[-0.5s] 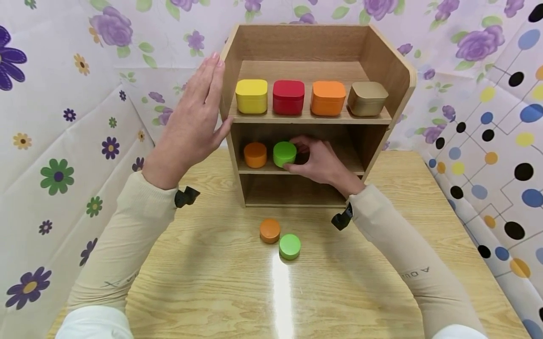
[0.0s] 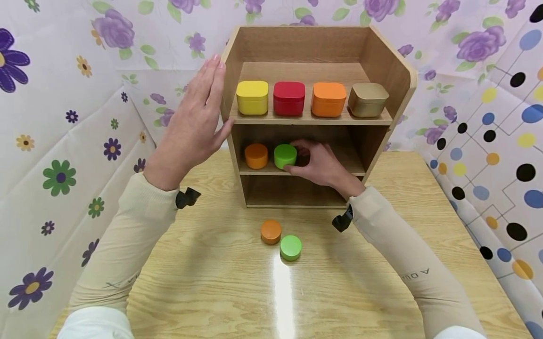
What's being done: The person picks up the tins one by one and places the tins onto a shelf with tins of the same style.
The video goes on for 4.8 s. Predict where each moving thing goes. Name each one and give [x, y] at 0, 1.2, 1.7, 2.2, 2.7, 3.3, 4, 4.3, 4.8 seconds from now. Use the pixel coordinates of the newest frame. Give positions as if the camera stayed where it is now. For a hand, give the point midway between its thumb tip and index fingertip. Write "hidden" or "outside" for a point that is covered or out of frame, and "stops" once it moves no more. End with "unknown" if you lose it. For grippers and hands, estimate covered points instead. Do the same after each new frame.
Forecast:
right hand: [284, 159] [301, 171] [303, 197] [297, 222] [292, 238] [288, 244] [286, 247] [288, 247] [293, 239]

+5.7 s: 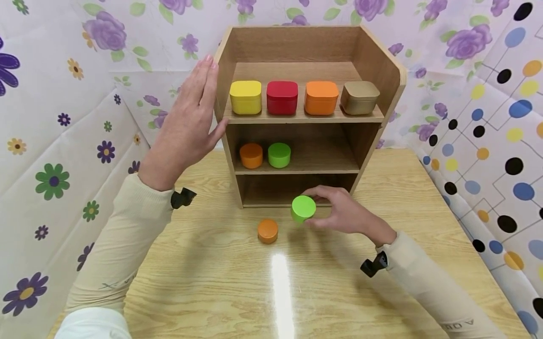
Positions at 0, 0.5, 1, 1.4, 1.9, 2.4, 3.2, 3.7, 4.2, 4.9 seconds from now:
round green tin: [303, 209] [309, 197] [310, 183] [309, 168] [308, 156] stops
right hand: [300, 210] [306, 198] [306, 185] [306, 170] [305, 159] [304, 157] [309, 153] [309, 162] [293, 188] [274, 216]

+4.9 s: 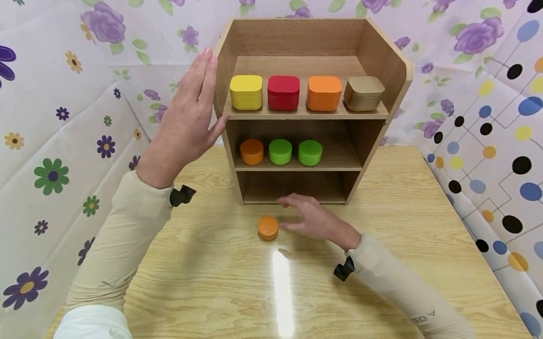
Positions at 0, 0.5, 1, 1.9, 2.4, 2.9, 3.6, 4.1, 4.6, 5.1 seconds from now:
round orange tin: [268, 228] [268, 228] [268, 228] [268, 227] [270, 228] [277, 225] [307, 207] [329, 183] [341, 161] [342, 151]
right hand: [275, 213] [270, 222] [265, 226] [263, 227] [265, 227] [273, 224] [302, 207] [323, 184] [335, 162] [337, 154]

